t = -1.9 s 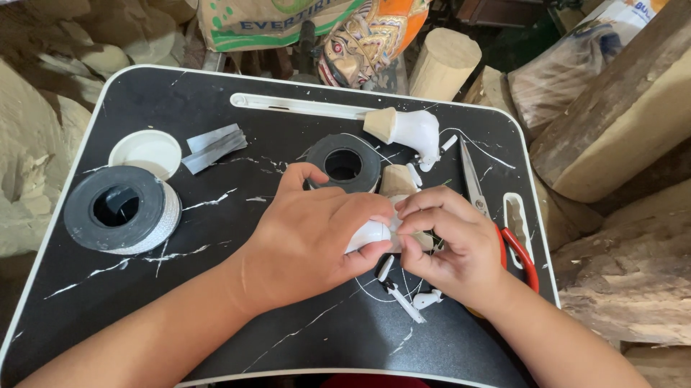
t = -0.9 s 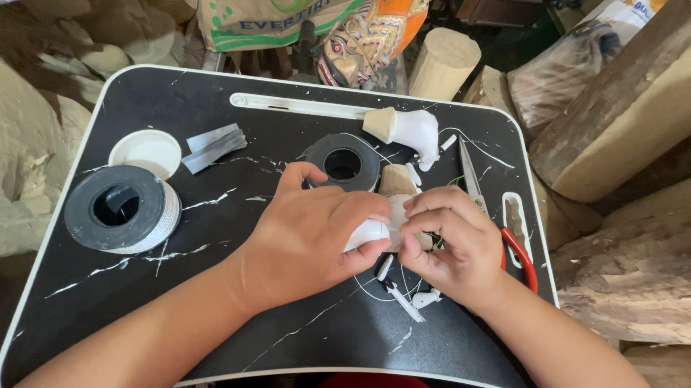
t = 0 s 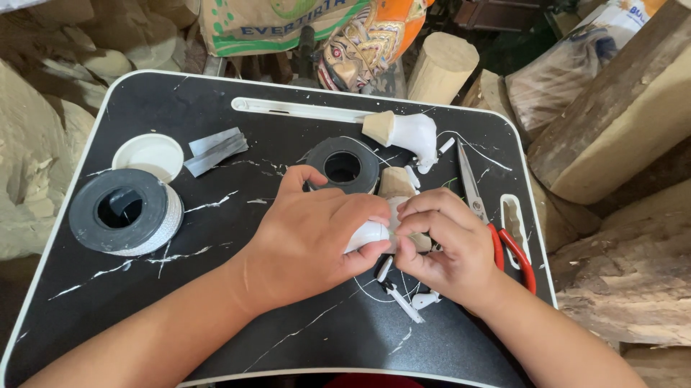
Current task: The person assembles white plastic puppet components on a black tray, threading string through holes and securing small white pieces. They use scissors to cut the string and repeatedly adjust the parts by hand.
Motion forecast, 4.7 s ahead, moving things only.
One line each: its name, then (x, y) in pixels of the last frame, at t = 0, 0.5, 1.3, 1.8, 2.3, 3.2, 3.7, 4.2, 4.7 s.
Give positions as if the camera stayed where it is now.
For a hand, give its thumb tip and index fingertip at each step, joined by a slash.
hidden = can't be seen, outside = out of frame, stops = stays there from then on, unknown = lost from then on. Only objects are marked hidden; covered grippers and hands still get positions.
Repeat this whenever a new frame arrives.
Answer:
right hand: (396, 237)/(400, 233) (396, 242)/(399, 234) (401, 236)/(390, 229) (397, 239)/(395, 223) (402, 230)/(397, 231) (399, 229)/(394, 227) (401, 226)/(389, 216) (401, 219)/(398, 224) (397, 225)/(394, 225)

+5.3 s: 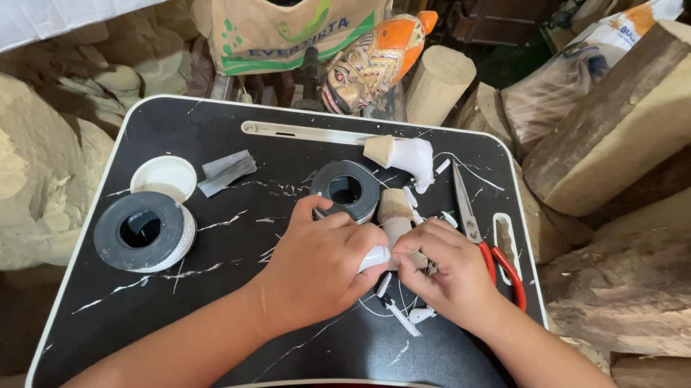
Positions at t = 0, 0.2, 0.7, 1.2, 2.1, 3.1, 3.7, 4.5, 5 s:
white puppet torso: (374, 258) (374, 257) (362, 251) (366, 255) (368, 254) (366, 239) stops
small white oval puppet piece: hidden hidden (383, 255) (389, 253) (407, 260) (404, 276) (403, 274) (405, 280) (360, 263)
left hand: (383, 257)/(376, 245) (386, 259)/(373, 249) (355, 277)/(368, 239) (366, 270)/(374, 241) (403, 280)/(400, 231) (401, 282)/(411, 267) (402, 280)/(411, 261) (403, 287)/(405, 277) (350, 272)/(387, 255)
right hand: (395, 254)/(396, 254) (393, 256)/(395, 254) (397, 252)/(394, 254) (399, 246)/(396, 252) (418, 254)/(412, 257) (413, 276)/(412, 276) (413, 273)/(406, 260) (410, 283)/(411, 277) (417, 271)/(413, 265)

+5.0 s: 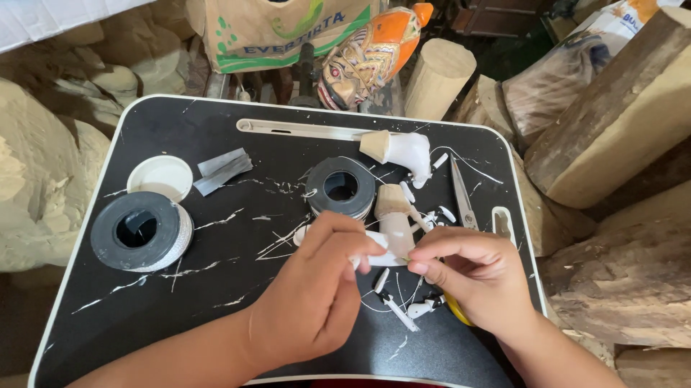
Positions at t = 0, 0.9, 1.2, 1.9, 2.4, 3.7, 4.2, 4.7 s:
small white oval puppet piece: (355, 262) (354, 285) hidden hidden hidden hidden hidden hidden
thin green threading wire: (404, 260) (398, 268) (404, 263) (398, 277) (405, 270) (448, 284) (401, 271) (399, 278)
left hand: (345, 271)/(382, 253) (380, 274)/(383, 273) (387, 282)/(403, 249) (385, 277)/(378, 275) (389, 271)/(396, 269) (387, 279)/(394, 278) (386, 274)/(393, 262) (381, 274)/(391, 284)
right hand: (414, 268)/(410, 262) (410, 274)/(404, 272) (408, 274)/(407, 272) (402, 279)/(405, 283) (410, 276)/(411, 280) (403, 289)/(399, 276) (411, 276)/(411, 274) (407, 286)/(399, 272)

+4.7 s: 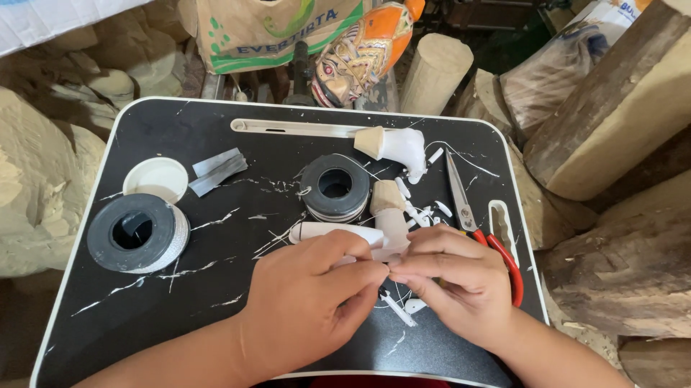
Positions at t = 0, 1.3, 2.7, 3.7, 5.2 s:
white puppet torso: (337, 232) (337, 232) (337, 232) (337, 232) (377, 299)
thin green threading wire: (389, 272) (407, 276) (405, 277) hidden hidden
left hand: (371, 268)/(380, 278) (395, 293)/(406, 262) (396, 293)/(407, 263) (393, 281)/(397, 264) (372, 259)/(375, 257)
right hand: (398, 279)/(390, 266) (416, 287)/(416, 283) (412, 285)/(412, 285) (408, 277)/(400, 267) (390, 266)/(386, 254)

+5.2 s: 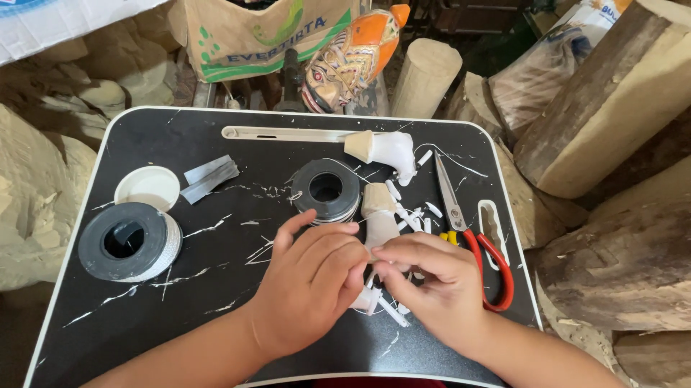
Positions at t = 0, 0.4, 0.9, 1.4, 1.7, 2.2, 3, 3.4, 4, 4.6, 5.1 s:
white puppet torso: (365, 300) (357, 290) (337, 282) (355, 294) (355, 294) (337, 298) (346, 274) (354, 274) (354, 277) (352, 279) (349, 266)
left hand: (358, 260)/(361, 258) (374, 267)/(358, 251) (334, 243)/(338, 244) (357, 256)/(368, 254) (356, 255)/(361, 251) (368, 355)/(332, 290) (356, 315)/(364, 262) (374, 296)/(371, 267) (376, 298)/(371, 268) (378, 299)/(367, 270) (374, 294)/(361, 264)
right hand: (378, 267)/(373, 255) (388, 259)/(385, 258) (370, 272)/(366, 271) (377, 264)/(373, 262) (377, 267)/(373, 252) (397, 244)/(393, 241) (390, 277)/(381, 274) (392, 274)/(381, 266) (390, 274)/(385, 274) (387, 280)/(389, 275) (383, 280)/(379, 267)

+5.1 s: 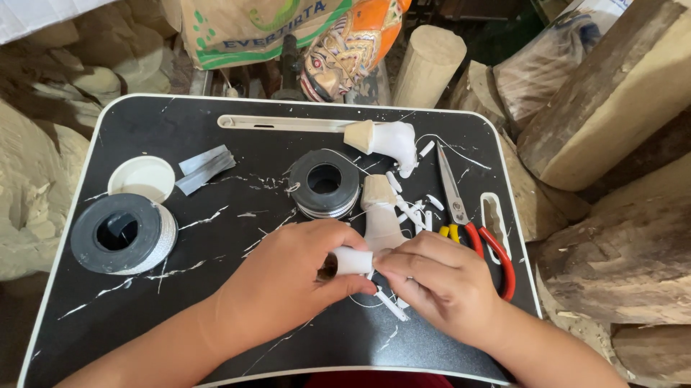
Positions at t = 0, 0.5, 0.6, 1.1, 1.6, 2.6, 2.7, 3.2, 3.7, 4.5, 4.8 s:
white puppet torso: (349, 261) (346, 251) (345, 249) (345, 251) (348, 256) (352, 259) (355, 258) (359, 261) (366, 256) stops
small white oval puppet piece: hidden hidden (394, 253) (399, 257) (398, 259) (382, 247) stops
left hand: (374, 290)/(361, 259) (369, 280)/(349, 241) (369, 277)/(347, 243) (369, 279)/(346, 242) (362, 274)/(352, 246) (345, 270)/(359, 245) (353, 277)/(362, 244) (364, 290)/(366, 248) (370, 286)/(382, 231) (368, 282)/(389, 234) (368, 286)/(390, 233)
right hand: (384, 277)/(379, 262) (375, 268)/(372, 253) (374, 269)/(370, 243) (383, 252)/(380, 248) (379, 255)/(387, 255) (387, 252)/(387, 240) (392, 248)/(386, 239) (398, 248)/(396, 237) (395, 245)/(395, 223) (393, 239)/(400, 221) (395, 239)/(401, 215)

